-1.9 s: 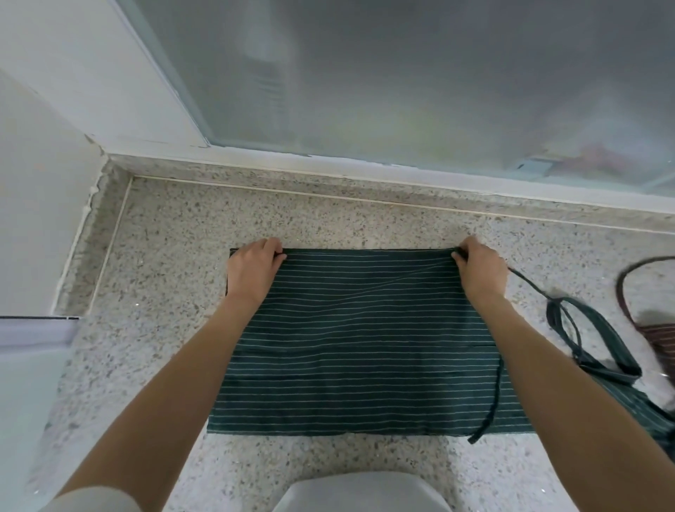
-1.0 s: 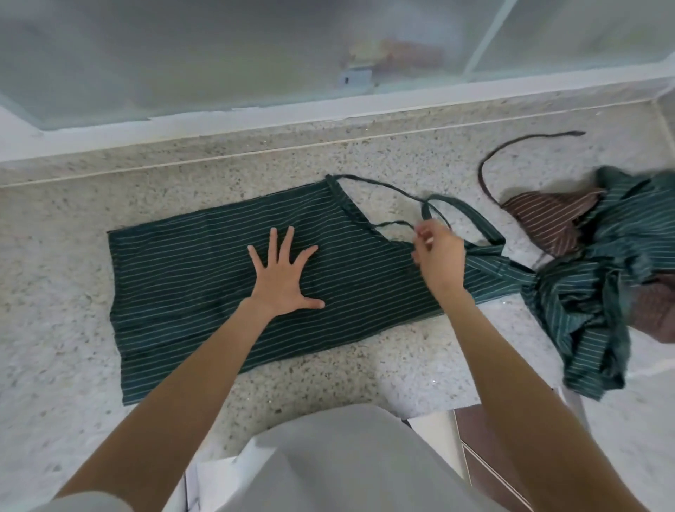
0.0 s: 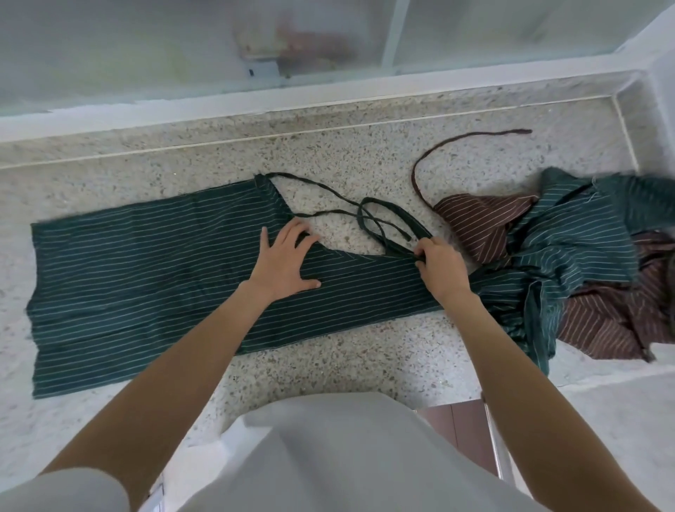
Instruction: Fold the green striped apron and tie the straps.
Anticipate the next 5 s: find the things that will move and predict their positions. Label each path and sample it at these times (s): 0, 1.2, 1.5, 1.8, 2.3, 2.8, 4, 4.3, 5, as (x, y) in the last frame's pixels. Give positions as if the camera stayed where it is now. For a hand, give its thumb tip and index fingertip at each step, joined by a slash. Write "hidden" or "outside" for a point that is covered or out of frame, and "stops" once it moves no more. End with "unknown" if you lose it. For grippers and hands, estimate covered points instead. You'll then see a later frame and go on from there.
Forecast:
green striped apron: (237, 264) (189, 293) (197, 294) (198, 297) (209, 291) (202, 288) (185, 296) (169, 302) (180, 256)
left hand: (324, 281)/(319, 234) (351, 301)/(350, 274) (361, 291)/(360, 275) (342, 294)/(342, 281) (360, 298)/(354, 291) (322, 302)/(318, 274) (85, 382)/(92, 361) (55, 375)/(62, 365) (51, 238)/(63, 235)
right hand: (419, 260)/(418, 253) (392, 289)/(392, 291) (431, 287)/(415, 269) (450, 260)/(431, 253) (472, 279)/(474, 256) (365, 293)/(375, 274) (212, 364)/(220, 356) (215, 353)/(220, 344) (198, 216)/(215, 207)

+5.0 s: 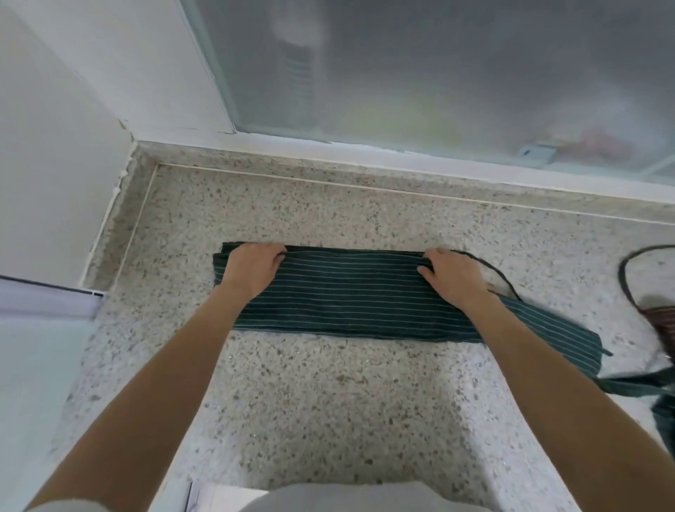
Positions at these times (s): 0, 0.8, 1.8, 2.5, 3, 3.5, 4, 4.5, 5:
green striped apron: (390, 296) (384, 294) (379, 291) (378, 325) (368, 316) (392, 335) (392, 349) (427, 344) (406, 351)
left hand: (280, 249)/(282, 247) (239, 252)/(250, 237) (290, 252)/(294, 242) (364, 336)/(355, 299) (441, 362)/(429, 309) (456, 365)/(441, 310) (473, 398)/(458, 330) (323, 369)/(316, 349) (235, 377)/(202, 349)
right hand: (419, 263)/(427, 257) (424, 259)/(430, 253) (396, 256)/(399, 254) (500, 342)/(505, 320) (554, 345)/(565, 335) (567, 336)/(576, 301) (578, 351)/(589, 324) (387, 378)/(379, 354) (350, 387)/(358, 353)

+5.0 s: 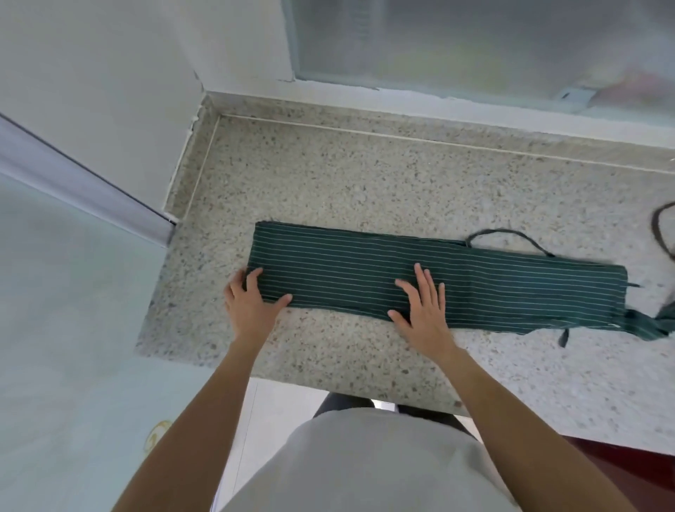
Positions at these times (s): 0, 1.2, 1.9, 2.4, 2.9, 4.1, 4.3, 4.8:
green striped apron: (443, 274) (527, 280) (521, 282) (530, 311) (537, 306) (558, 271) (558, 269) (541, 274)
left hand: (287, 295)/(259, 270) (542, 321)/(536, 296) (428, 310)/(426, 279) (416, 318)/(440, 298) (456, 269)/(469, 247) (549, 290)/(539, 279) (562, 235)/(559, 226) (545, 226)/(540, 221)
right hand: (390, 306)/(397, 281) (578, 308)/(580, 291) (584, 272)/(608, 233) (619, 326)/(635, 319) (531, 335)/(529, 312) (561, 309)/(565, 298) (569, 310)/(572, 307) (584, 305)/(576, 309)

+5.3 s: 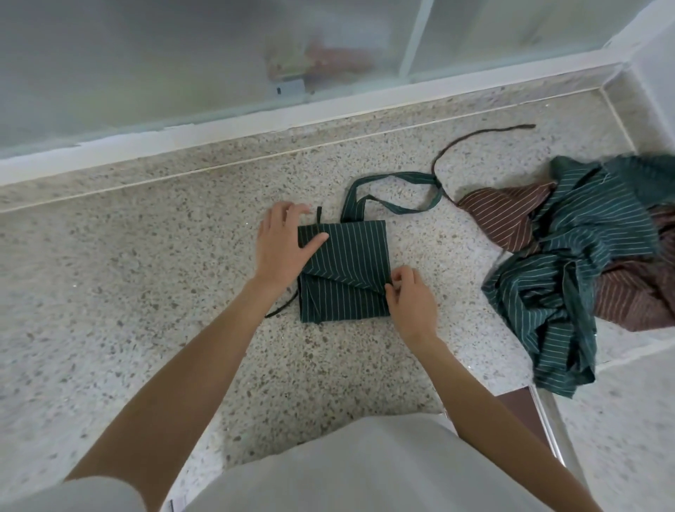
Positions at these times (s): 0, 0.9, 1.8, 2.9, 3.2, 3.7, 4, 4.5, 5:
green striped apron: (344, 271) (344, 267) (352, 268) (349, 251) (337, 280) (331, 286) (331, 289) (331, 306) (350, 328)
left hand: (323, 232)/(307, 216) (236, 265)/(237, 259) (317, 331)/(323, 272) (323, 234)/(297, 243) (346, 282)/(337, 253) (337, 300)/(319, 273) (337, 309)/(310, 276) (336, 339)/(310, 289) (342, 349)/(336, 319)
right hand: (391, 284)/(394, 278) (369, 304)/(345, 271) (382, 322)/(377, 278) (377, 237)/(388, 237) (355, 292)/(368, 295) (350, 289)/(341, 271) (347, 302)/(340, 283) (352, 326)/(342, 281) (364, 349)/(358, 306)

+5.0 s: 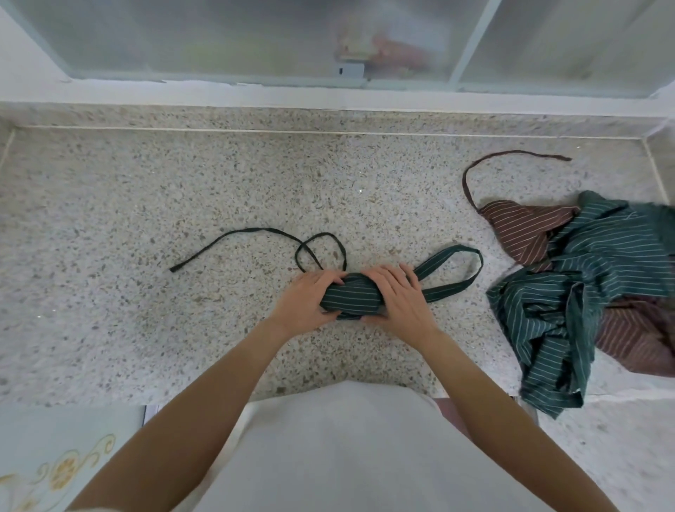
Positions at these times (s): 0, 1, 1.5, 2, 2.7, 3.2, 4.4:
green striped apron: (352, 296) (385, 265) (388, 233) (396, 212) (360, 270) (333, 228) (365, 215)
left hand: (341, 310)/(342, 281) (349, 268)/(350, 260) (349, 270)/(356, 277) (347, 254)/(360, 246) (347, 235)/(347, 232) (310, 232)/(309, 229) (320, 236)/(318, 235)
right hand: (361, 316)/(365, 274) (407, 277)/(399, 245) (398, 261)/(391, 231) (406, 237)/(401, 212) (363, 274)/(368, 241) (331, 231)/(337, 233) (377, 235)/(362, 223)

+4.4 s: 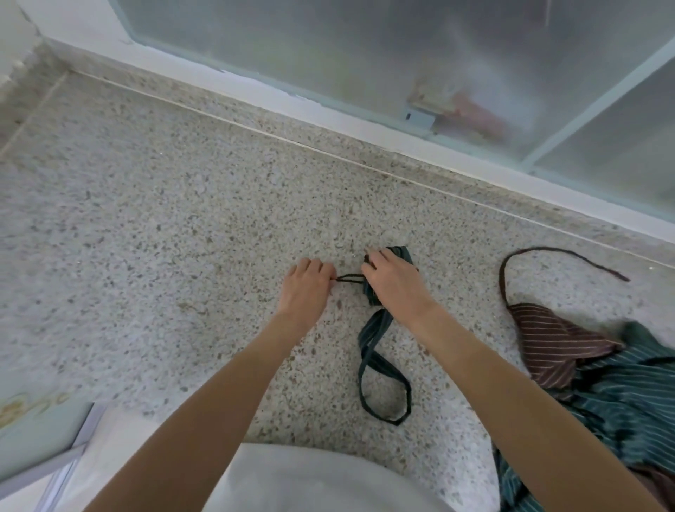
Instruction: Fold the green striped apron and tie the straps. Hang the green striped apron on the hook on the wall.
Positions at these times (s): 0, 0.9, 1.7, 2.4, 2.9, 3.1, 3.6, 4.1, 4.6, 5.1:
green striped apron: (384, 274) (371, 292) (374, 305) (356, 298) (357, 301) (359, 301) (358, 300) outside hidden hidden
left hand: (330, 279)/(328, 276) (353, 273)/(357, 269) (353, 294)/(363, 281) (327, 268)/(329, 266) (307, 280)/(311, 278) (315, 291)/(319, 269) (346, 403)/(354, 398) outside unknown
right hand: (389, 299)/(377, 282) (361, 273)/(357, 268) (363, 281)/(366, 279) (352, 290)/(352, 285) (374, 308)/(376, 309) (386, 312)/(392, 293) (410, 467)/(406, 441) outside unknown

